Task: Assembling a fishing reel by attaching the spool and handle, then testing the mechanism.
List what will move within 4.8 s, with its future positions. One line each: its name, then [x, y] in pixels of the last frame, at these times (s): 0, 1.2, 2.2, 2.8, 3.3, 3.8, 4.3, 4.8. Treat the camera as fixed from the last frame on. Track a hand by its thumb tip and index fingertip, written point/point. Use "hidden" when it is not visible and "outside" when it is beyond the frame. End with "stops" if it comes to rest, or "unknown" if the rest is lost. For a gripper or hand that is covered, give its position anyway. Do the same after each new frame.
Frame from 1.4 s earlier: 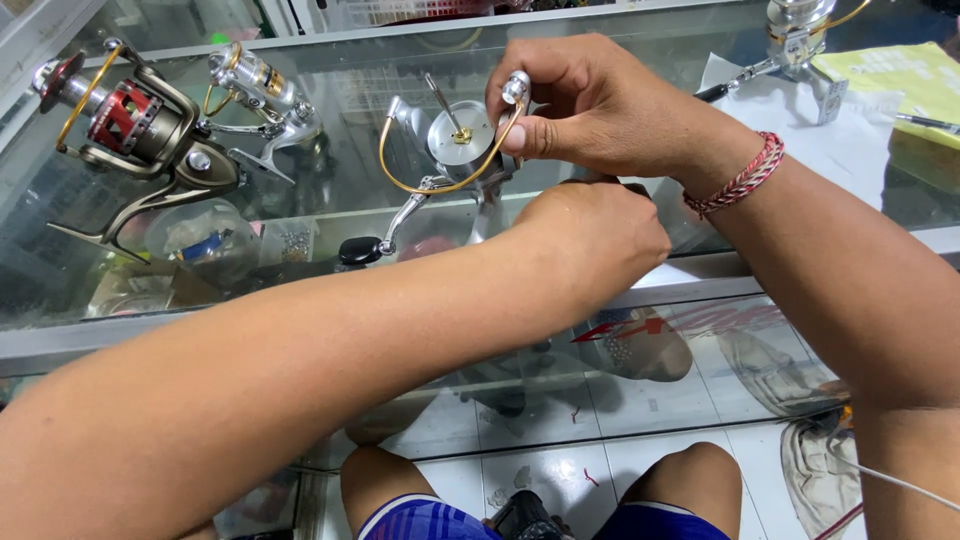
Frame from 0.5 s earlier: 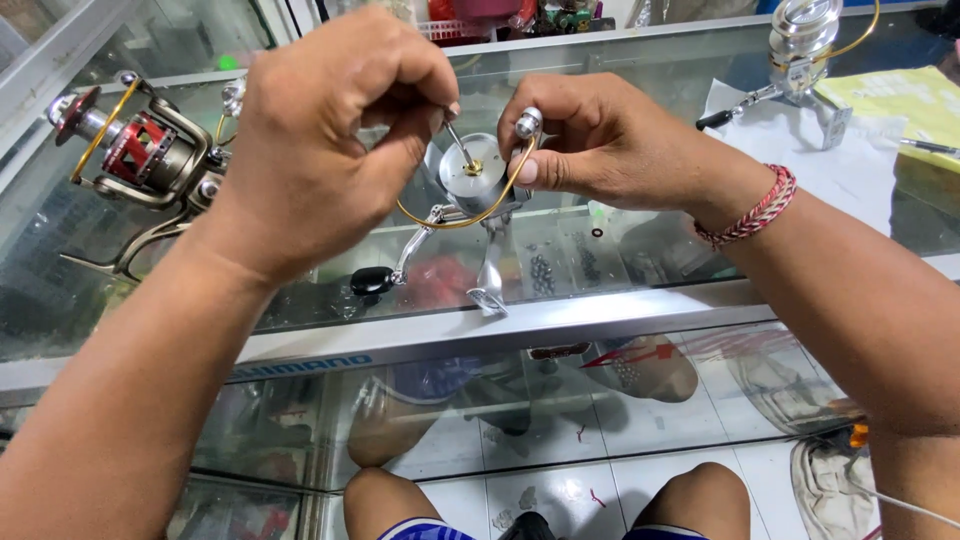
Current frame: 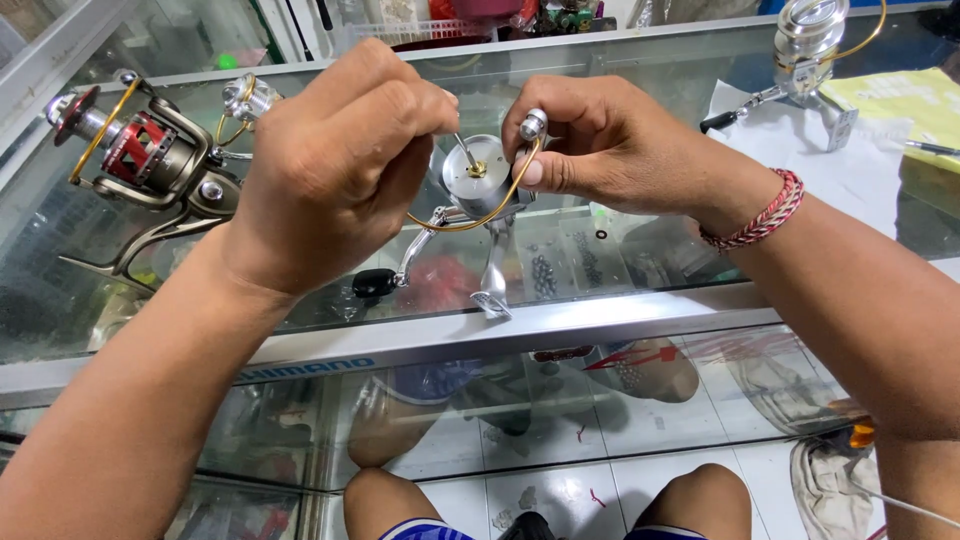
small toothed metal washer: hidden hidden [456, 115] hidden hidden [437, 135] [435, 147] [438, 157]
left hand: [433, 99]/[445, 125] [437, 111]/[447, 133] [443, 138]/[461, 155] [415, 126]/[446, 152] [419, 137]/[437, 159] [421, 152]/[438, 175] [418, 147]/[426, 147] [434, 146]/[443, 158]
right hand: [517, 176]/[514, 166] [514, 177]/[517, 166] [518, 185]/[514, 168] [491, 226]/[504, 180] [477, 148]/[465, 130] [447, 168]/[448, 146] [444, 161]/[453, 161] [449, 169]/[458, 155]

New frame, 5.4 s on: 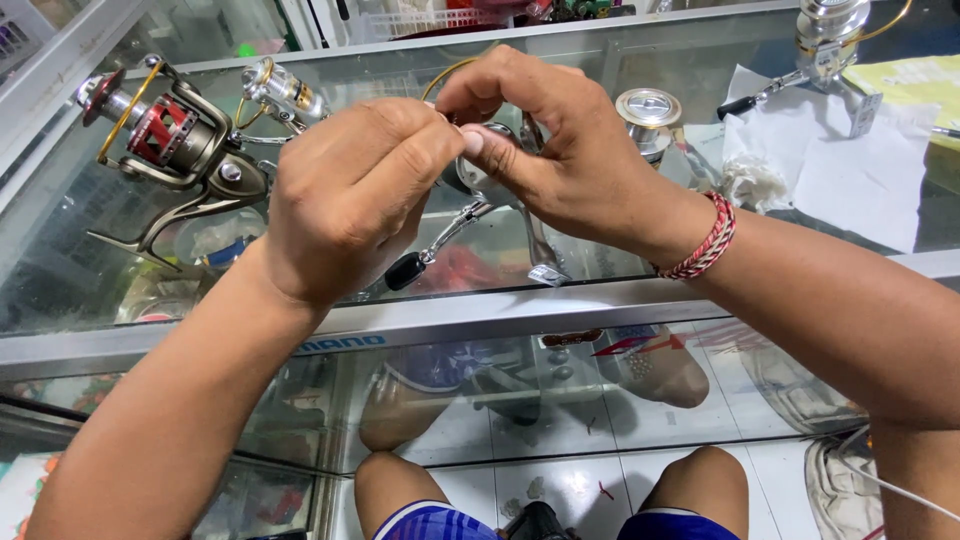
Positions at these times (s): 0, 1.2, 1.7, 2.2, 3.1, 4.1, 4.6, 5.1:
silver spinning reel body with gold bail: [480, 177] [475, 177] [482, 180] [490, 182] [491, 179] [493, 175] [477, 146] [458, 154]
left hand: [454, 139]/[462, 136] [446, 124]/[435, 113] [454, 157]/[455, 148] [461, 162]/[464, 160] [445, 145]/[446, 120] [529, 215]/[539, 170] [492, 177]/[499, 154] [468, 182]/[466, 162]
right hand: [452, 134]/[443, 117] [451, 136]/[452, 121] [450, 133]/[452, 123] [456, 131]/[441, 117] [456, 127]/[471, 129] [472, 121]/[470, 125] [519, 40]/[512, 44] [530, 30]/[529, 55]

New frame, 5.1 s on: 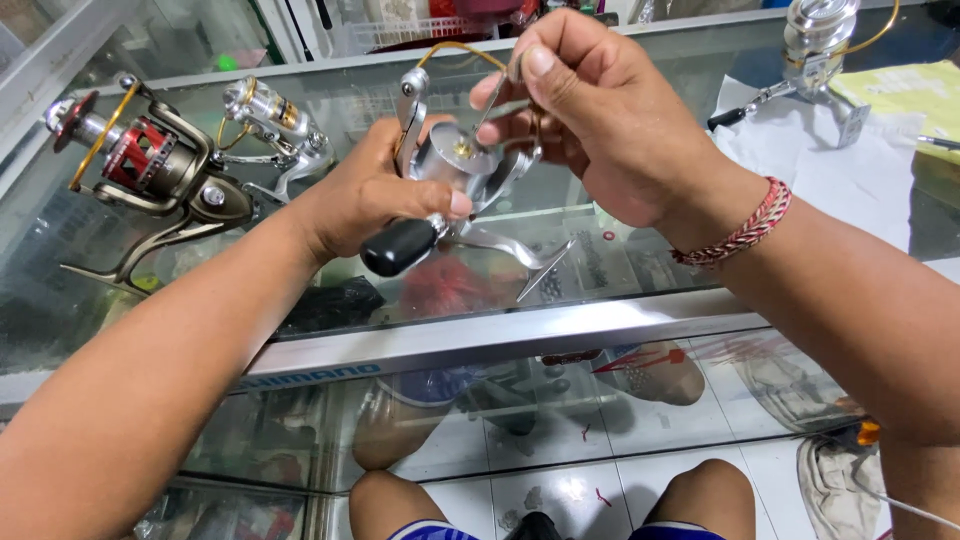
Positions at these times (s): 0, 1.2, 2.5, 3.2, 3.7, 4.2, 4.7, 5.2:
silver spinning reel body with gold bail: [453, 180] [433, 197] [433, 206] [433, 212] [425, 210] [430, 216] stops
small dark red washer: [607, 235] [607, 235] [607, 235] [607, 235] [607, 235] [588, 211] [565, 183] [538, 151]
left hand: [464, 209]/[461, 187] [436, 204]/[457, 195] [442, 210]/[450, 218] [458, 189]/[468, 203] [449, 192]/[451, 210] [454, 198]/[450, 217] stops
right hand: [525, 54]/[524, 78] [514, 109]/[504, 100] [518, 161]/[513, 128] [490, 183]/[486, 160] [592, 183]/[583, 189] [610, 241]/[613, 246] [616, 240]/[628, 243] [535, 154]/[540, 154]

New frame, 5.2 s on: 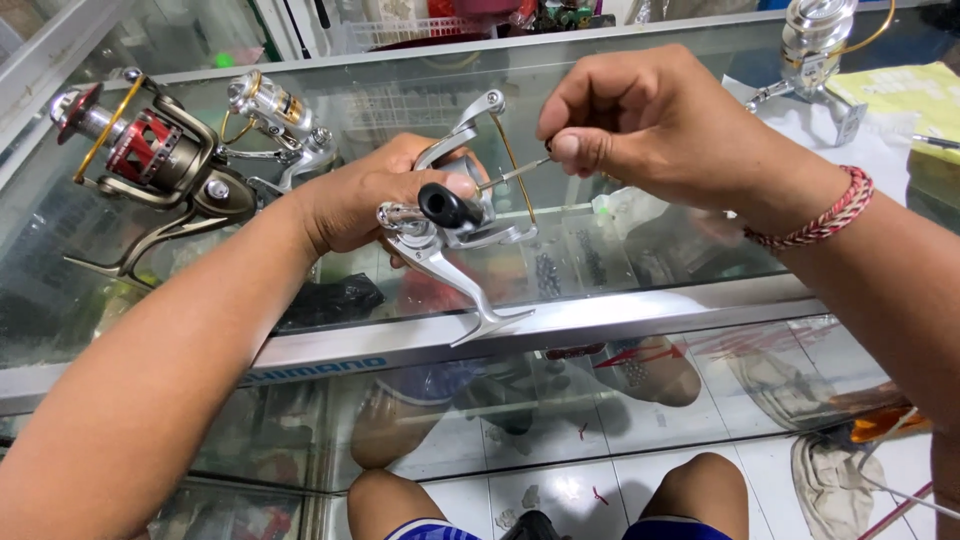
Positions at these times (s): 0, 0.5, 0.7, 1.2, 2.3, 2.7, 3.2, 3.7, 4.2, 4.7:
silver and gold spool: [635, 139] [635, 139] [635, 139] [635, 139] [635, 139] [635, 139] [635, 139] [627, 151] [546, 121] [531, 143]
round silver drag knob: [644, 117] [644, 117] [644, 117] [644, 117] [644, 117] [640, 119] [617, 167] [592, 222] stops
left hand: [469, 190]/[467, 210] [467, 190]/[477, 208] [468, 188]/[478, 207] [462, 190]/[475, 211] [471, 189]/[443, 221] [470, 191]/[467, 222] [471, 187]/[451, 222] [466, 186]/[447, 214] [460, 170]/[469, 198] [483, 161]/[470, 199]
right hand: [547, 147]/[552, 147] [553, 149]/[545, 144] [552, 152]/[541, 146] [540, 162]/[543, 161] [638, 79]/[631, 83] [661, 112]/[641, 117] [638, 200]/[599, 223] [606, 177]/[588, 118] [551, 53]/[517, 95] [545, 77]/[502, 115]

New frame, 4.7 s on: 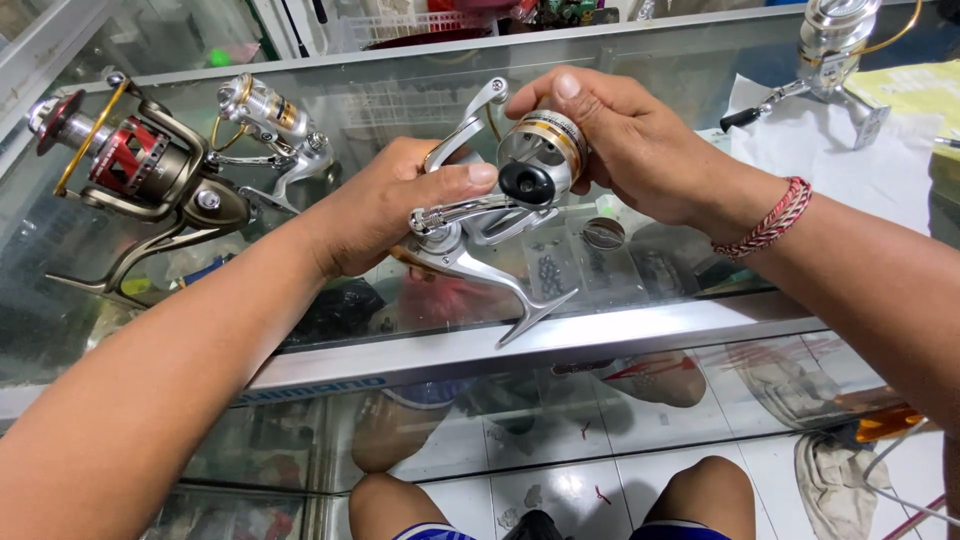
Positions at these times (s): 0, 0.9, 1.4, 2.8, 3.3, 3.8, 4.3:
silver spinning reel body with gold bail: [463, 214] [451, 214] [444, 206] [446, 222] stops
silver and gold spool: [542, 153] [536, 154] [524, 156] [515, 184] [521, 191] [524, 206] [511, 194]
crumpled white tissue: [775, 207] [775, 207] [775, 207] [775, 207] [775, 207] [746, 125] [517, 117]
left hand: [490, 171]/[475, 210] [468, 140]/[491, 204] [451, 123]/[516, 173] [464, 136]/[502, 193] [472, 136]/[465, 199] [482, 145]/[462, 206] [467, 138]/[471, 192]
right hand: [556, 81]/[508, 120] [578, 186]/[542, 97] [582, 190]/[536, 101] [601, 116]/[565, 142] [700, 70]/[710, 63] [754, 118]/[721, 96] [554, 241]/[510, 141]

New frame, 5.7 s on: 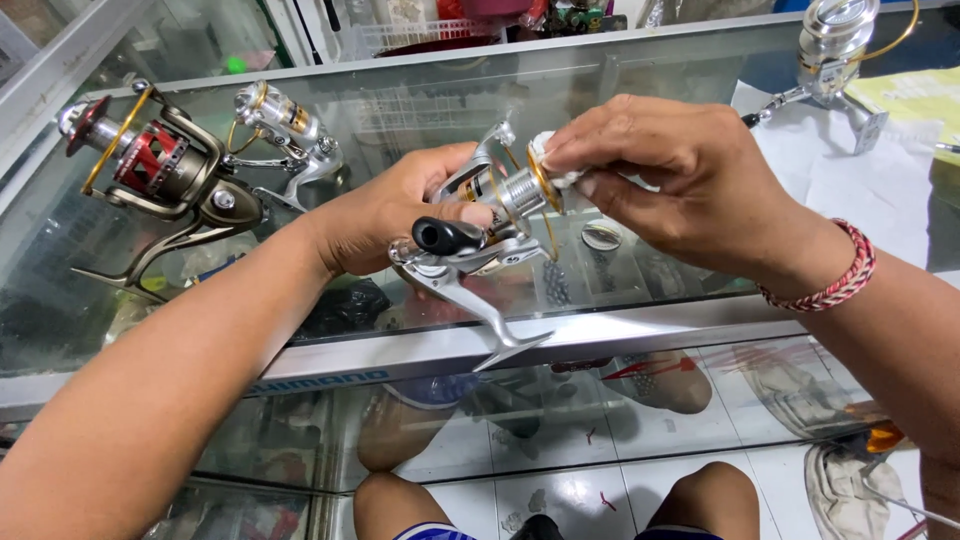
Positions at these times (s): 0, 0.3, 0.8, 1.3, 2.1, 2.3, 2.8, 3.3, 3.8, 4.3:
silver spinning reel body with gold bail: [458, 233] [450, 241] [446, 240] [438, 219] [437, 157] [442, 161] [464, 169] [461, 168] [465, 171] [470, 174]
silver and gold spool: [511, 195] [520, 210] [517, 214] [505, 185] [496, 138] [495, 143] [501, 145] [500, 144] [507, 147] [511, 150]
round silver drag knob: [602, 235] [602, 235] [602, 235] [602, 232] [553, 114] [534, 124] [528, 127] [526, 123] [539, 124] [541, 128]
crumpled white tissue: [554, 159] [546, 162] [547, 128] hidden hidden hidden hidden [720, 223] stops
left hand: [489, 219]/[528, 182] [494, 205]/[530, 205] [487, 204]/[501, 217] [463, 200]/[516, 174] [502, 199]/[455, 106] [497, 206]/[461, 114] [509, 215]/[474, 134] [503, 222]/[480, 142] stops
right hand: [573, 181]/[553, 167] [556, 160]/[560, 144] [551, 152]/[549, 148] [603, 255]/[568, 229] [540, 141]/[536, 78] [534, 152]/[529, 107] [532, 150]/[532, 110] [551, 149]/[532, 121] [562, 141]/[539, 105] [568, 142]/[529, 108]

